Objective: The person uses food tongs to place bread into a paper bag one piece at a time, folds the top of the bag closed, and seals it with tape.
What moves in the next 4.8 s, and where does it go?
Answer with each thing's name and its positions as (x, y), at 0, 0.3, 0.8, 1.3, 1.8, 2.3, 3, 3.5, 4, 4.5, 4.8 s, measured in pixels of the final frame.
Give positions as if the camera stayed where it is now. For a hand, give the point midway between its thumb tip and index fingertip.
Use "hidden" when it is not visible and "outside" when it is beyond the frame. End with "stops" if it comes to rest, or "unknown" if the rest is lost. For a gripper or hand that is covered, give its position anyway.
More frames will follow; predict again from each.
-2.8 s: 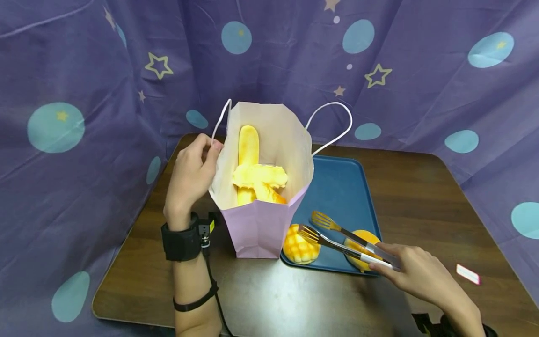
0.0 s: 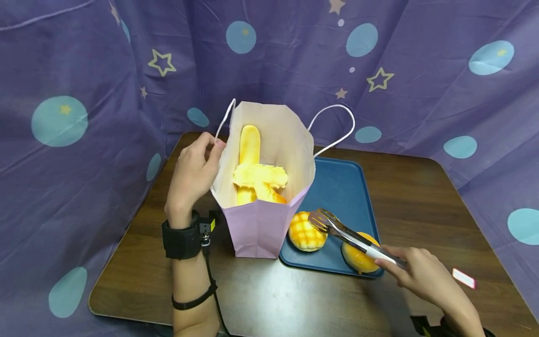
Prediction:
metal food tongs: (362, 244) (370, 239) (376, 231) (387, 221) (395, 212) (405, 203) (432, 186) (447, 181) (448, 177) (431, 176) (415, 177)
round crosshatched pineapple bun: (307, 231) (313, 222) (318, 210) (327, 193) (333, 180) (343, 165) (370, 136) (383, 122) (380, 116) (361, 116) (344, 121)
right hand: (383, 256) (390, 251) (397, 245) (406, 234) (416, 227) (425, 219) (447, 204) (462, 199) (461, 196) (446, 194) (429, 195)

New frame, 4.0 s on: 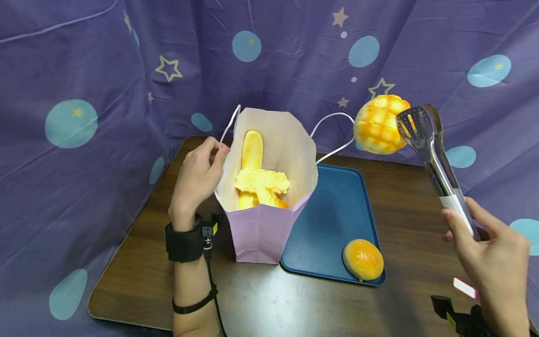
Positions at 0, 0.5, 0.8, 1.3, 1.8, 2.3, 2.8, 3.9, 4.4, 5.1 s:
metal food tongs: (447, 185) (431, 184) (415, 185) (390, 187) (373, 190) (367, 192) (370, 190) (403, 198) (415, 210) (418, 229)
round crosshatched pineapple bun: (382, 124) (363, 125) (346, 128) (320, 137) (303, 146) (296, 151) (280, 195) stops
right hand: (460, 204) (445, 202) (429, 202) (406, 204) (391, 208) (384, 209) (386, 208) (420, 217) (435, 227) (441, 247)

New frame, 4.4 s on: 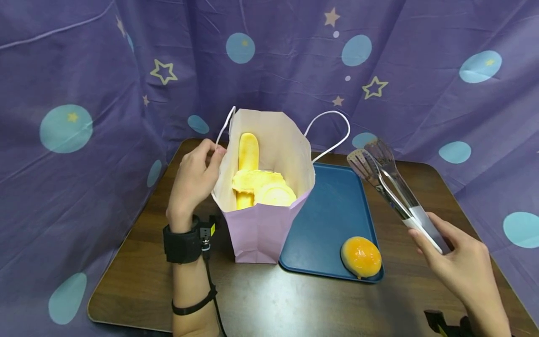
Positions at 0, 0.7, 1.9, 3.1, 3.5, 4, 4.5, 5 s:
metal food tongs: (407, 207) (411, 226) (408, 255) (403, 264) (403, 265) (403, 265) (404, 264) (406, 259)
smooth glazed round bun: (361, 256) (361, 256) (361, 256) (361, 256) (361, 256) (362, 254) (362, 253) (364, 244)
right hand: (427, 224) (434, 243) (435, 268) (431, 277) (430, 279) (430, 280) (429, 280) (431, 273)

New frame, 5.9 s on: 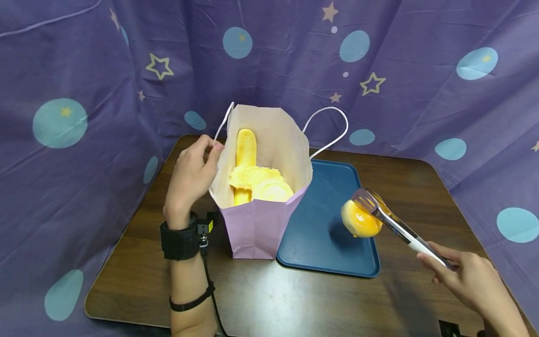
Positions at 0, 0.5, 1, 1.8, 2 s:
metal food tongs: (408, 236) (412, 222) (415, 205) (418, 182) (410, 177)
smooth glazed round bun: (362, 216) (363, 199) (364, 179) (360, 151) (352, 145)
right hand: (430, 251) (433, 238) (438, 222) (435, 201) (427, 195)

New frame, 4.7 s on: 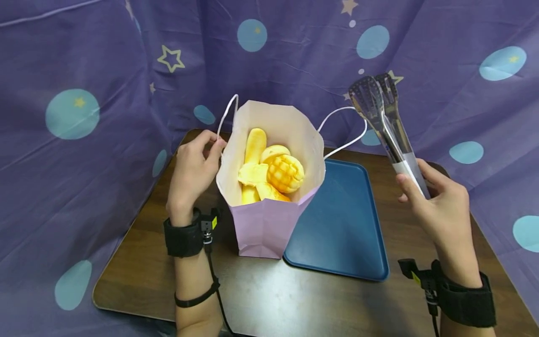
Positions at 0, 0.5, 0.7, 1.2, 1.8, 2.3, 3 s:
metal food tongs: (400, 152) (389, 175) (390, 179) (366, 194) (352, 207) (347, 213) (343, 220)
right hand: (411, 167) (403, 188) (400, 192) (382, 207) (367, 219) (361, 224) (356, 233)

